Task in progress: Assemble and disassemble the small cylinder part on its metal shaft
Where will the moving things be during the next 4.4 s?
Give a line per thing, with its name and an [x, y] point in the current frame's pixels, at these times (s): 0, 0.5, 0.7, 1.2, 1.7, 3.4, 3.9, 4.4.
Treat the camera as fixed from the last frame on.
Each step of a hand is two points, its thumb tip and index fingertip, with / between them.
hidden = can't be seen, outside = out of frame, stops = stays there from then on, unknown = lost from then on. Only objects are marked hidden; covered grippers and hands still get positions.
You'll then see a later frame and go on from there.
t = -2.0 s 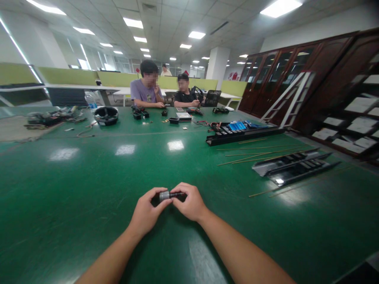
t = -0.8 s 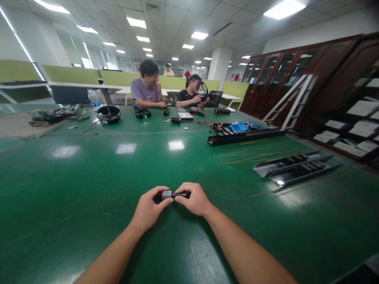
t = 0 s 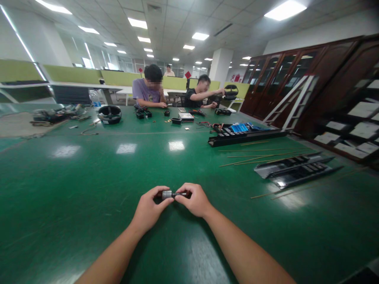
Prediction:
right hand: [176, 198]/[176, 196] [178, 196]/[178, 194] [178, 195]/[177, 194] [179, 194]/[178, 193] [180, 193]/[179, 192] [182, 184]/[181, 186] [177, 191]/[176, 192] [173, 202]/[173, 201]

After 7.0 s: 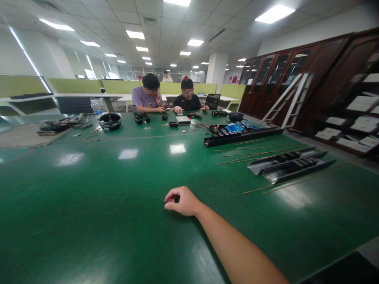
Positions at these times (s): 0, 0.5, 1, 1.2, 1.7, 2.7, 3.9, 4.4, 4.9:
small metal cylinder with dark shaft: hidden hidden [103, 191] [140, 189] [147, 199] [149, 199] [149, 202] [152, 200] [153, 198]
right hand: [165, 208]/[165, 204] [165, 208]/[165, 204] [169, 197]/[167, 193] [169, 198]/[166, 191] [164, 207]/[161, 194] [162, 209]/[160, 196] [163, 207]/[160, 198] [164, 205]/[161, 196] [164, 206]/[161, 194]

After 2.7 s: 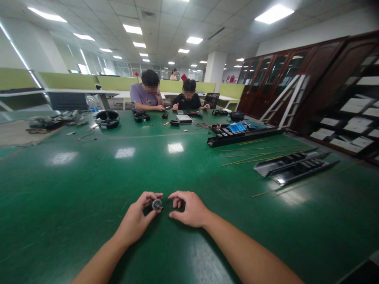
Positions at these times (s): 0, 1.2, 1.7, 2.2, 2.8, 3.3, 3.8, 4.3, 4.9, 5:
small metal cylinder with dark shaft: [157, 205] [157, 208] [160, 206] [160, 204] [163, 208] stops
left hand: [159, 208]/[158, 200] [161, 212]/[162, 204] [163, 212]/[165, 197] [161, 210]/[162, 201] [163, 214]/[164, 205] [164, 216]/[166, 206] [163, 214]/[165, 204] stops
right hand: [171, 216]/[169, 202] [172, 214]/[168, 203] [173, 212]/[169, 202] [173, 213]/[169, 199] [171, 213]/[167, 204] [171, 214]/[169, 211] [171, 212]/[170, 209] stops

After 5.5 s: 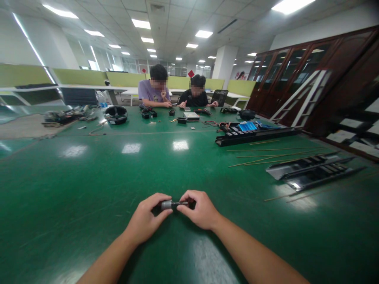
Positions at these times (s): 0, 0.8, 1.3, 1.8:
left hand: [170, 211]/[171, 200] [167, 206]/[166, 189] [167, 204]/[167, 194] [167, 203]/[166, 194]
right hand: [179, 208]/[181, 205] [182, 202]/[182, 201] [182, 201]/[183, 201] [182, 199]/[184, 199]

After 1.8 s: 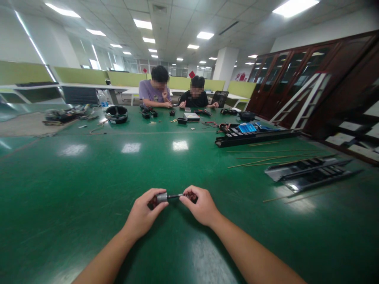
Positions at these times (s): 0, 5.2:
small metal cylinder with dark shaft: [165, 197] [102, 190]
left hand: [166, 202]/[166, 193] [123, 189]/[117, 182]
right hand: [182, 198]/[183, 199] [177, 216]/[178, 213]

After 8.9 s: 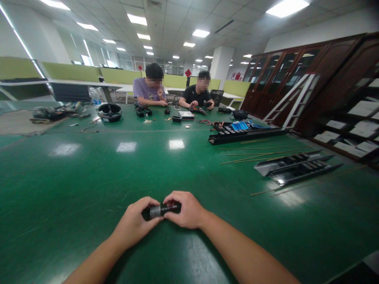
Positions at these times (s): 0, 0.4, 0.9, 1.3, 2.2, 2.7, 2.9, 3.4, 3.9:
left hand: [161, 216]/[159, 208] [162, 218]/[160, 211] [162, 217]/[160, 209] [161, 216]/[160, 209] [160, 215]/[159, 209] [159, 213]/[158, 206] [158, 213]/[157, 205] [157, 211]/[155, 202] [156, 210]/[154, 200]
right hand: [166, 216]/[164, 207] [165, 218]/[163, 211] [164, 216]/[164, 211] [165, 217]/[164, 211] [166, 216]/[166, 211] [166, 213]/[167, 209] [167, 211]/[168, 207] [170, 207]/[170, 204] [171, 205]/[171, 203]

